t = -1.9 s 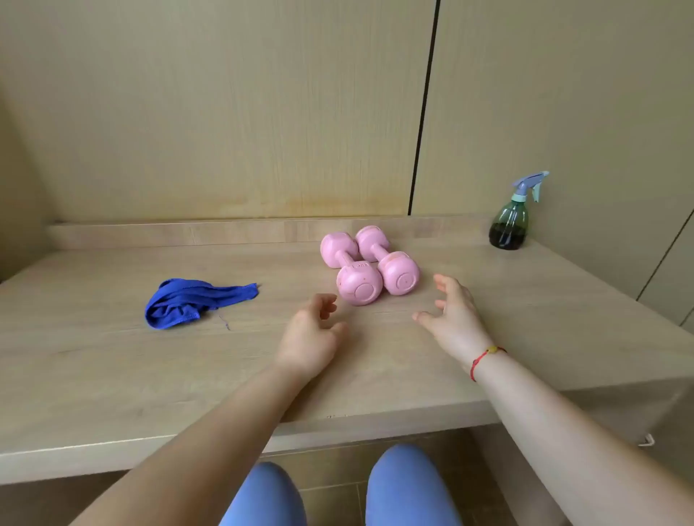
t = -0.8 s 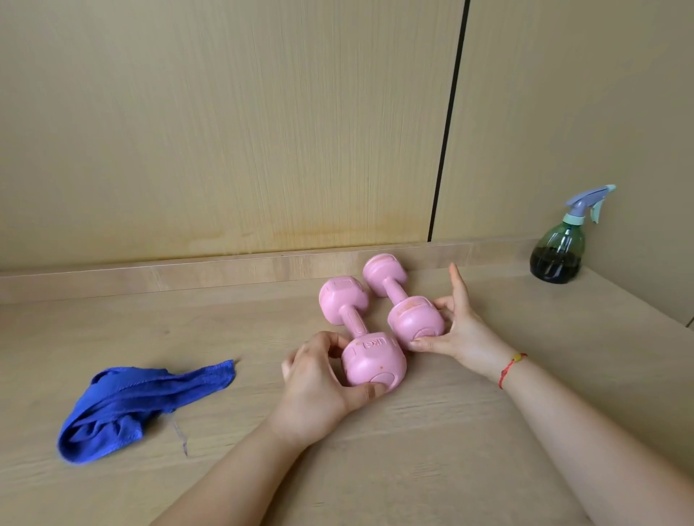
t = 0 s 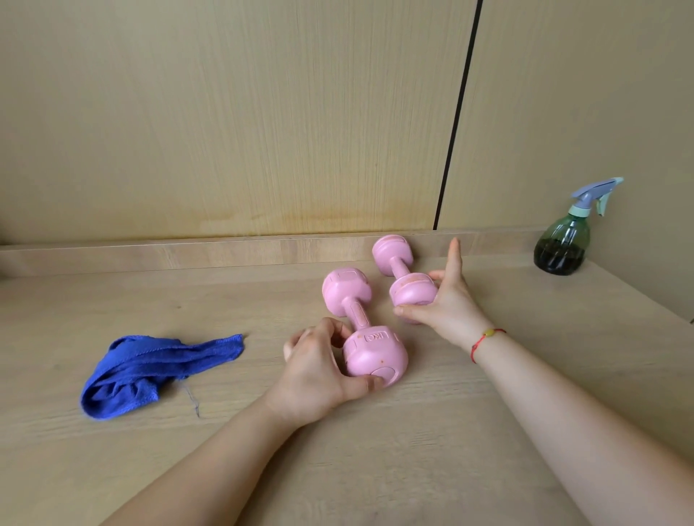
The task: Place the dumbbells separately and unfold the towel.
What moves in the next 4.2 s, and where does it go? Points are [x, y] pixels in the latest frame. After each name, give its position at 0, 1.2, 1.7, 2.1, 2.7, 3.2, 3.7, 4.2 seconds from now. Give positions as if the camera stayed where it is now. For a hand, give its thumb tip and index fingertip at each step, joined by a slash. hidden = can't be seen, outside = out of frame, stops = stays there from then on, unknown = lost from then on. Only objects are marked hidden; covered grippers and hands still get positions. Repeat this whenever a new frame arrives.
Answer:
pink dumbbell: [359, 319] [350, 365] [328, 374] [283, 375] [248, 440] stops
pink dumbbell: [402, 272] [412, 282] stops
blue towel: [146, 369] [146, 369] [146, 369] [146, 369] [148, 419] [215, 469] [311, 462] [367, 417]
left hand: [387, 380]/[352, 341] [304, 310]/[295, 295] [270, 298]/[277, 310] [184, 311]/[195, 329] [115, 442]/[140, 416] [197, 489]/[212, 462] [290, 491]/[298, 443] [376, 479]/[367, 446]
right hand: [393, 313]/[457, 239] [340, 436]/[445, 331] [358, 430]/[435, 314] [359, 405]/[380, 298] [235, 437]/[222, 391] [230, 477]/[231, 403] [379, 423]/[374, 425] [440, 307]/[417, 302]

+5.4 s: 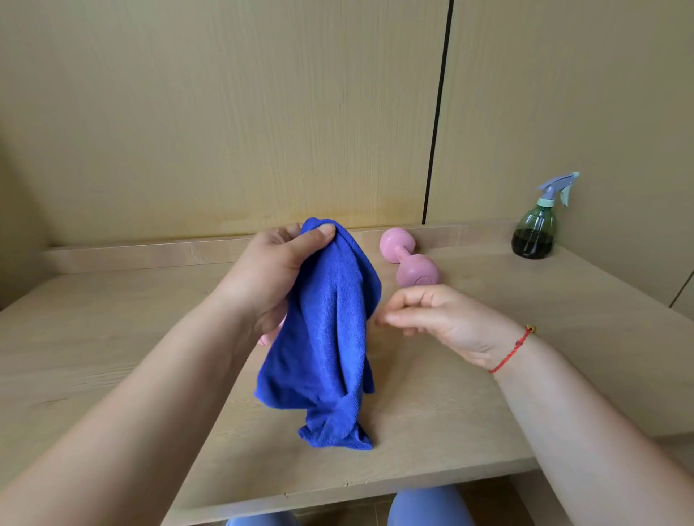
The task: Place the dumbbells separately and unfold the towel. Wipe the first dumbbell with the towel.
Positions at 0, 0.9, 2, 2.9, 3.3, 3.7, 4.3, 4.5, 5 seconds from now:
pink dumbbell: [269, 336] [269, 336] [269, 336] [269, 336] [269, 336] [269, 336] [269, 336] [269, 336] [306, 312]
blue towel: [325, 331] [331, 325] [332, 340] [340, 302] [346, 296] [399, 341] [488, 340] [492, 349] [453, 346]
left hand: [334, 229]/[338, 243] [281, 228]/[293, 217] [248, 267]/[267, 258] [230, 269]/[240, 230] [256, 267]/[268, 261] [328, 288]/[318, 308] [314, 308]/[327, 307] [318, 327]/[329, 317] [318, 332]/[315, 339]
right hand: [384, 322]/[380, 321] [372, 252]/[365, 232] [405, 324]/[392, 288] [416, 282]/[397, 250] [430, 247]/[432, 259] [474, 251]/[429, 269] [436, 290]/[429, 289] [411, 328]/[433, 344] [377, 336]/[367, 313]

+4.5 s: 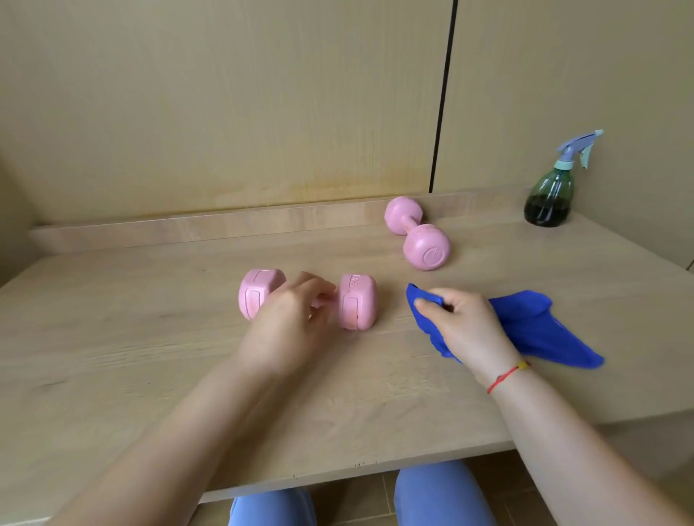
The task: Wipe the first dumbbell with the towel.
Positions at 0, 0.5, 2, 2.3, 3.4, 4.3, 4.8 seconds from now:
blue towel: [510, 323] [468, 322] [450, 302] [445, 300] [445, 303] [445, 302] [452, 307]
left hand: [323, 304]/[334, 292] [322, 309]/[319, 316] [328, 305]/[333, 291] stops
right hand: [421, 302]/[445, 318] [385, 312]/[373, 288] [354, 272]/[353, 273] [363, 294]/[348, 291] [360, 277]/[361, 272] [353, 282]/[349, 282] [358, 271]/[357, 277]

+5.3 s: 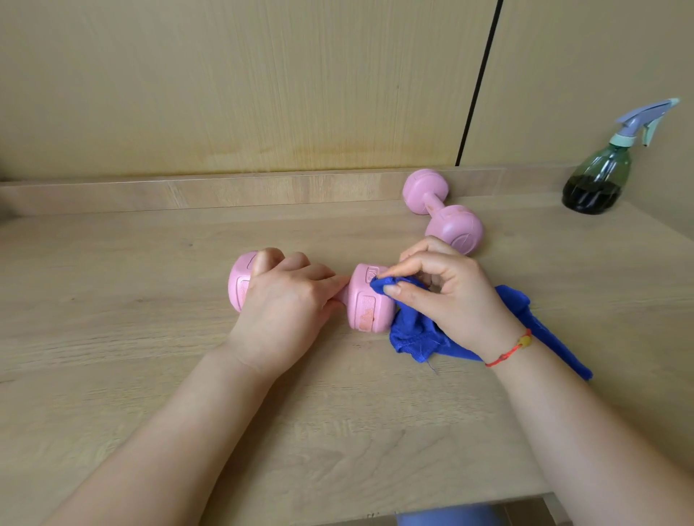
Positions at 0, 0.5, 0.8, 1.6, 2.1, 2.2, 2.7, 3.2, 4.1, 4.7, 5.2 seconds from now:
left hand: [339, 294]/[342, 286] [340, 298]/[343, 282] [336, 299]/[342, 284] [315, 291]/[314, 290] [316, 298]/[305, 296] [316, 298]/[301, 300] [321, 286]/[299, 286] [286, 325]/[306, 316] [294, 306]/[309, 311] [299, 305]/[306, 315] [310, 301]/[310, 312]
right hand: [387, 289]/[384, 279] [391, 294]/[392, 288] [390, 268]/[394, 266] [407, 287]/[402, 267] [409, 283]/[409, 267] [413, 283]/[412, 268] [397, 284]/[398, 265] [394, 271]/[390, 260] [397, 275]/[379, 263] [404, 283]/[378, 271] [404, 281]/[385, 261]

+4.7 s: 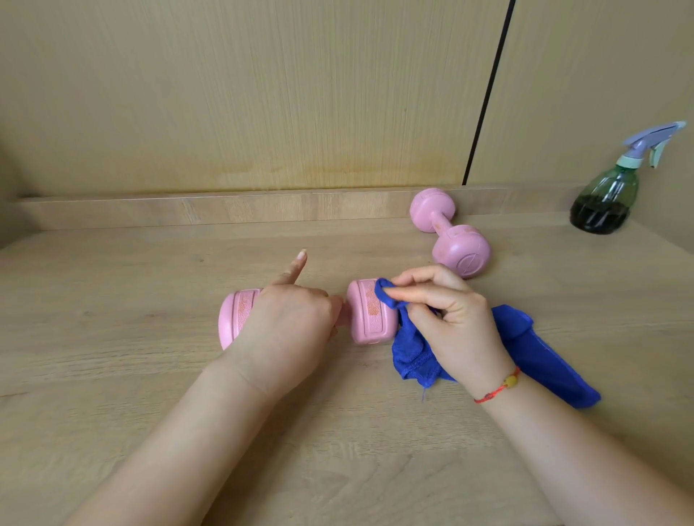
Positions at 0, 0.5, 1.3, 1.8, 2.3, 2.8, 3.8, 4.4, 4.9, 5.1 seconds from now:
blue towel: [510, 341] [511, 341] [504, 339] [515, 342] [507, 343] [498, 343] [508, 340] [495, 330] [434, 350] [431, 353]
left hand: [306, 323]/[313, 332] [317, 319]/[317, 330] [301, 345]/[311, 344] [327, 303]/[328, 310] [322, 331]/[319, 332] [319, 324]/[317, 329] [328, 314]/[316, 325] [325, 291]/[324, 306] [302, 335]/[311, 337] [299, 352]/[314, 348]
right hand: [411, 303]/[385, 291] [411, 300]/[391, 281] [405, 288]/[374, 269] [417, 296]/[387, 288] [387, 296]/[378, 290] [380, 289]/[371, 279] [386, 308]/[379, 312] [371, 274]/[360, 273] [367, 256]/[354, 261] [369, 270]/[359, 279]

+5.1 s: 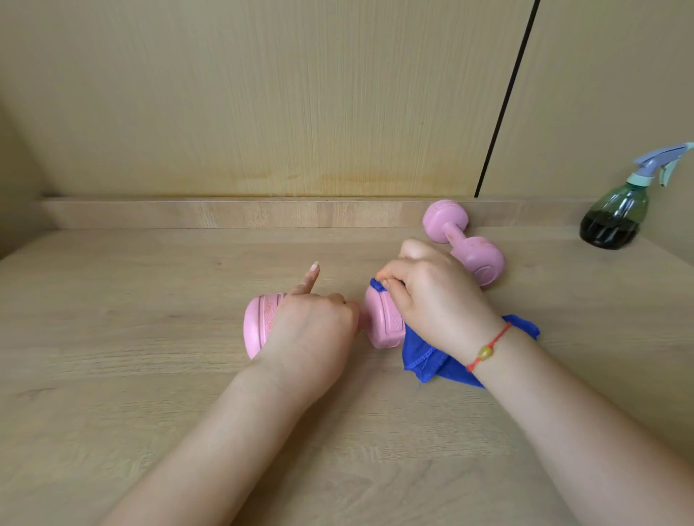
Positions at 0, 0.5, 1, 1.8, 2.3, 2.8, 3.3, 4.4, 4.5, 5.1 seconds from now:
blue towel: [450, 361] [444, 358] [439, 363] [432, 362] [513, 346] [453, 364] [506, 340] [512, 353] [516, 362] [510, 350]
left hand: [318, 356]/[334, 354] [314, 362]/[333, 360] [314, 364]/[330, 359] [310, 353]/[329, 356] [333, 317]/[347, 320] [319, 336]/[330, 334] [331, 330]/[339, 330] [346, 312]/[345, 324] [346, 317]/[346, 325] [351, 310]/[343, 318]
right hand: [390, 279]/[380, 286] [383, 269]/[367, 277] [395, 274]/[376, 283] [410, 290]/[385, 288] [427, 301]/[400, 281] [413, 280]/[391, 273] [412, 295]/[383, 279] [379, 292]/[384, 283] [384, 312]/[389, 291] [377, 279]/[382, 296]

